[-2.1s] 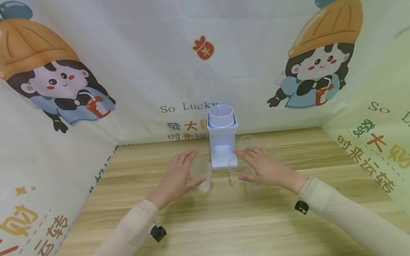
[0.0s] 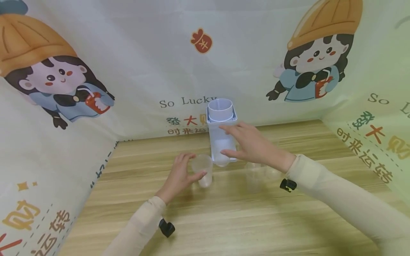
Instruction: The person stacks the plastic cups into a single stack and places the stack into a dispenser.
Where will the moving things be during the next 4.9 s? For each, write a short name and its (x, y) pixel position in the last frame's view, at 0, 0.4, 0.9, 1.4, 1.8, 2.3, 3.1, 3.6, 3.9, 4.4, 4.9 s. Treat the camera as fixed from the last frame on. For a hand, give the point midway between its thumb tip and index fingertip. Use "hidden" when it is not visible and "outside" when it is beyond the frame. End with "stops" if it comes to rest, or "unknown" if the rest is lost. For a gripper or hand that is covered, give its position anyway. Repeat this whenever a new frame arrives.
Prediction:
clear plastic cup: (222, 148) (208, 148) (202, 154) (202, 163) (202, 166) stops
right hand: (215, 138) (203, 137) (194, 142) (193, 148) (194, 152) (194, 156) (195, 157) (199, 153) (211, 151) (233, 162) (244, 167)

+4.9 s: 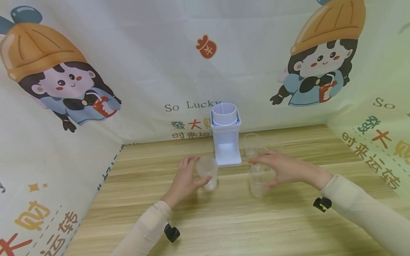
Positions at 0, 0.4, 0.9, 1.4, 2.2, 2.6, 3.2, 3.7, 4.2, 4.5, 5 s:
clear plastic cup: (260, 180) (260, 180) (260, 180) (259, 181) (247, 177) (236, 175) (227, 172) (227, 166) (226, 155) (223, 151) (211, 151)
right hand: (248, 171) (250, 171) (250, 171) (250, 172) (238, 165) (227, 162) (218, 160) (216, 157) (213, 147) (213, 144) (205, 144)

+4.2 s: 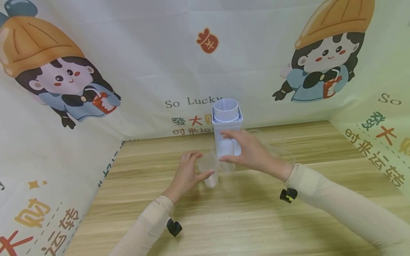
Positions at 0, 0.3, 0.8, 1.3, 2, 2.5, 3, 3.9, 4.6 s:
clear plastic cup: (227, 153) (225, 149) (212, 149) (207, 151) (208, 163) (208, 166) stops
right hand: (215, 145) (214, 141) (206, 141) (201, 142) (200, 150) (200, 154) (201, 157) (203, 158) (233, 142)

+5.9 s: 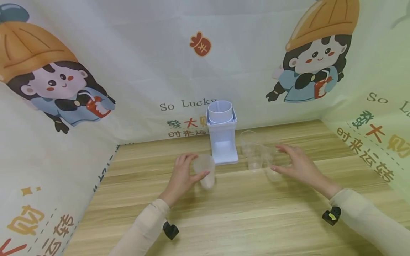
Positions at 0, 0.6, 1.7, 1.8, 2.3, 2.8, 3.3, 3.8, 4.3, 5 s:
clear plastic cup: (276, 166) (271, 166) (250, 168) (247, 168) (236, 167) (227, 166) (226, 166) (224, 159) (223, 151) (209, 147)
right hand: (264, 154) (259, 154) (237, 156) (234, 157) (225, 154) (217, 155) (215, 155) (214, 150) (213, 141) (203, 137)

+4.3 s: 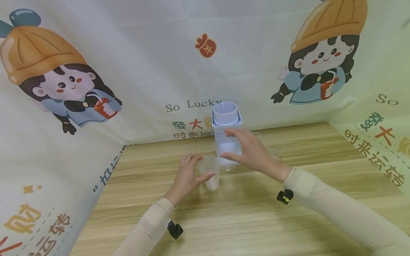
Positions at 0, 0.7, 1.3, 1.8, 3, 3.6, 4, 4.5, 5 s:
clear plastic cup: (227, 152) (213, 148) (208, 152) (208, 161) (209, 169) stops
right hand: (217, 142) (208, 138) (202, 140) (201, 148) (204, 157) (209, 155) (227, 150) (247, 148) (248, 148)

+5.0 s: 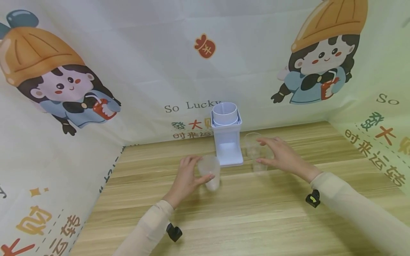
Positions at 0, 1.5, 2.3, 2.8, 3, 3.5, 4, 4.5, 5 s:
clear plastic cup: (260, 159) (259, 160) (254, 166) (244, 171) (240, 173) (232, 174) (232, 173) (230, 171) (229, 164)
right hand: (248, 148) (248, 151) (244, 155) (234, 160) (229, 162) (223, 163) (222, 163) (221, 160) (220, 155)

